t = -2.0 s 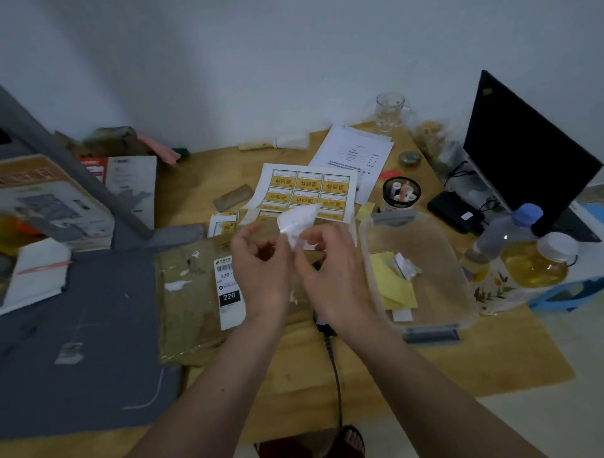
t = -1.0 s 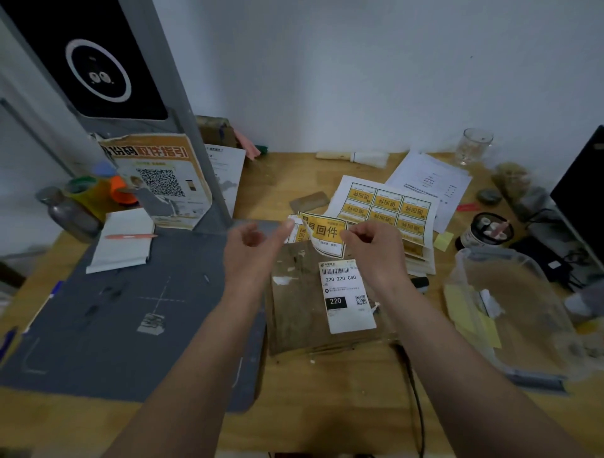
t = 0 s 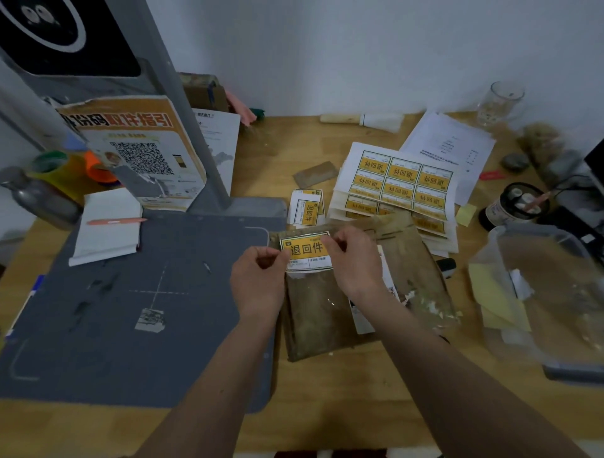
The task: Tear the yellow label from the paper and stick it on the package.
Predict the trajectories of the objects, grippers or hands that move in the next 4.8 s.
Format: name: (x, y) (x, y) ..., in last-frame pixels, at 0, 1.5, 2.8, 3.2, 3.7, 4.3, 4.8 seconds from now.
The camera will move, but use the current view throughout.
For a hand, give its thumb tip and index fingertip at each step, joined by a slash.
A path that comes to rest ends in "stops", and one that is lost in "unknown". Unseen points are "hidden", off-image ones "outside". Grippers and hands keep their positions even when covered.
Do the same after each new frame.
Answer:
left hand: (286, 248)/(282, 253) (290, 253)/(285, 257) (286, 263)/(271, 232) (284, 263)/(255, 240) (341, 309)/(323, 260) (317, 293)/(285, 249) (298, 270)/(263, 257)
right hand: (325, 233)/(330, 247) (326, 235)/(333, 241) (292, 283)/(317, 237) (300, 315)/(325, 259) (317, 286)/(323, 258) (315, 289)/(318, 270) (369, 250)/(385, 225)

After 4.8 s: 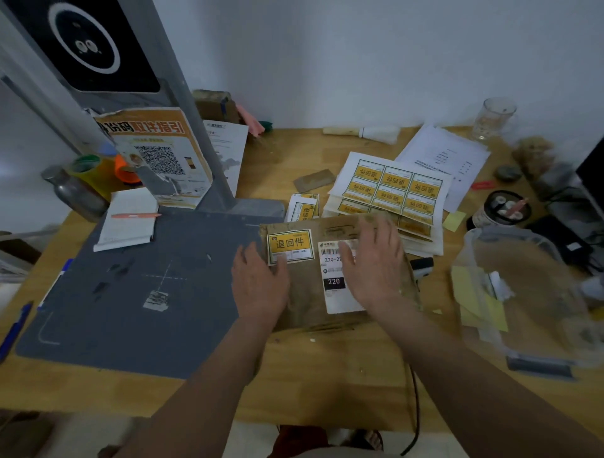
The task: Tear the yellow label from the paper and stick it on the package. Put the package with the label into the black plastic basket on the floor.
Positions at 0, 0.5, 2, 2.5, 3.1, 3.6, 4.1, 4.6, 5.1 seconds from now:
yellow label: (291, 246) (284, 236) outside hidden hidden hidden hidden hidden hidden
brown taped cardboard package: (338, 272) (332, 263) outside hidden hidden hidden hidden hidden hidden
left hand: (281, 255)/(253, 244) (278, 240)/(261, 255) outside/(574, 361) outside unknown
right hand: (343, 240)/(360, 220) (397, 233)/(388, 248) outside unknown

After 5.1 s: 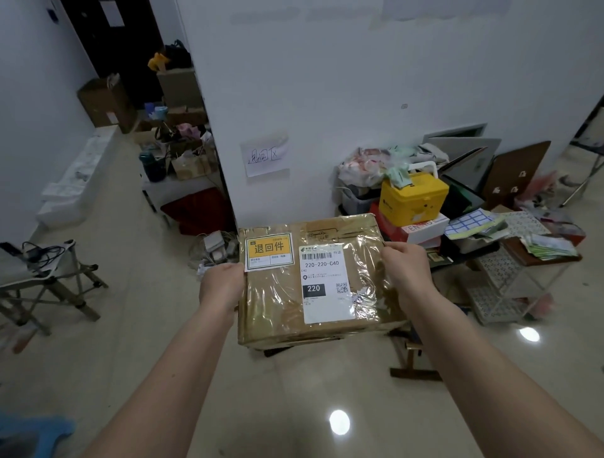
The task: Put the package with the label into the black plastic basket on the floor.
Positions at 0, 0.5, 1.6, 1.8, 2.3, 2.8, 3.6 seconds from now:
yellow label: (269, 251) (283, 196) (269, 178) (271, 189) (276, 233) (279, 268) (279, 278)
brown taped cardboard package: (317, 280) (319, 214) (290, 185) (291, 194) (295, 236) (295, 271) (292, 280)
left hand: (241, 269)/(252, 272) (261, 211)/(270, 213) (258, 180)/(264, 188) (261, 191)/(267, 198) (269, 238)/(270, 241) (275, 274)/(276, 274) (279, 283)/(278, 281)
right hand: (384, 255)/(369, 255) (361, 187)/(356, 188) (315, 168)/(315, 169) (314, 178)/(314, 179) (313, 225)/(310, 223) (313, 261)/(309, 260) (308, 274)/(303, 273)

